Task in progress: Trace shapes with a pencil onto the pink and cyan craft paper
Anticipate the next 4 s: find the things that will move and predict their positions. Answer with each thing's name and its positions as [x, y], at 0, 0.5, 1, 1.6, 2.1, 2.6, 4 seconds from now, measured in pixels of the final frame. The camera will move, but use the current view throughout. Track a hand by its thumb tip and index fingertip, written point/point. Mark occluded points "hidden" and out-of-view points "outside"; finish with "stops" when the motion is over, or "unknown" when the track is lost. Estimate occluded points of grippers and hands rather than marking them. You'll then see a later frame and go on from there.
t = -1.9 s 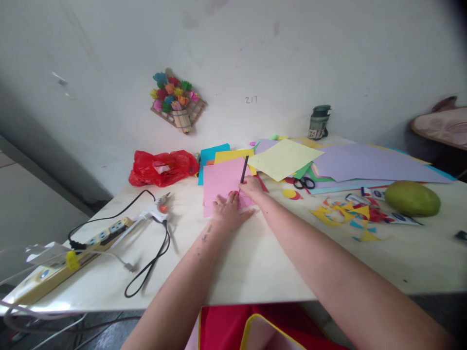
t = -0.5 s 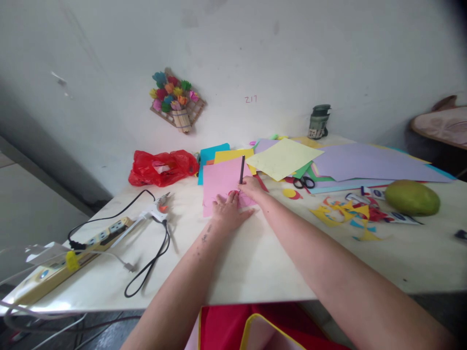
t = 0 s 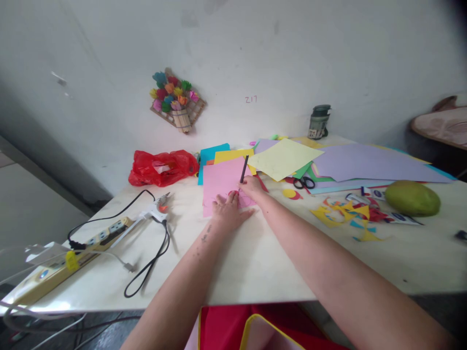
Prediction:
left hand: [255, 209]/[239, 193] [237, 200]/[235, 190] [230, 200]/[229, 185] [230, 201]/[232, 191] [231, 201]/[237, 195] [230, 201]/[237, 194] [232, 202]/[223, 182]
right hand: [237, 184]/[239, 185] [236, 185]/[237, 185] [234, 188]/[235, 186] [233, 190]/[234, 188] [234, 189]/[236, 189] [236, 188]/[236, 188] [229, 191]/[232, 190]

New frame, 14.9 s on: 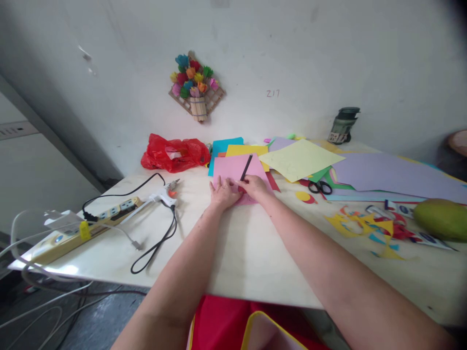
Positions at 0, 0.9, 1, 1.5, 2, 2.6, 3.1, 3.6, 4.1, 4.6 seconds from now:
black pencil: [246, 169] [251, 168] [254, 167] [256, 168] [281, 162] [285, 161] [275, 162] [273, 164] stops
red paper circle template: [242, 191] [244, 190] [245, 190] [246, 192] [247, 191] [243, 175] [249, 181] [254, 188] stops
left hand: [243, 190]/[233, 181] [244, 193]/[237, 188] [244, 194]/[239, 189] [241, 192]/[234, 185] [251, 193]/[240, 187] [245, 173]/[240, 177] unknown
right hand: [236, 181]/[240, 185] [240, 177]/[242, 180] [242, 176]/[243, 180] [243, 176]/[244, 179] [265, 164]/[263, 166] [272, 167]/[269, 168] [267, 172]/[265, 174] [257, 170]/[256, 174] stops

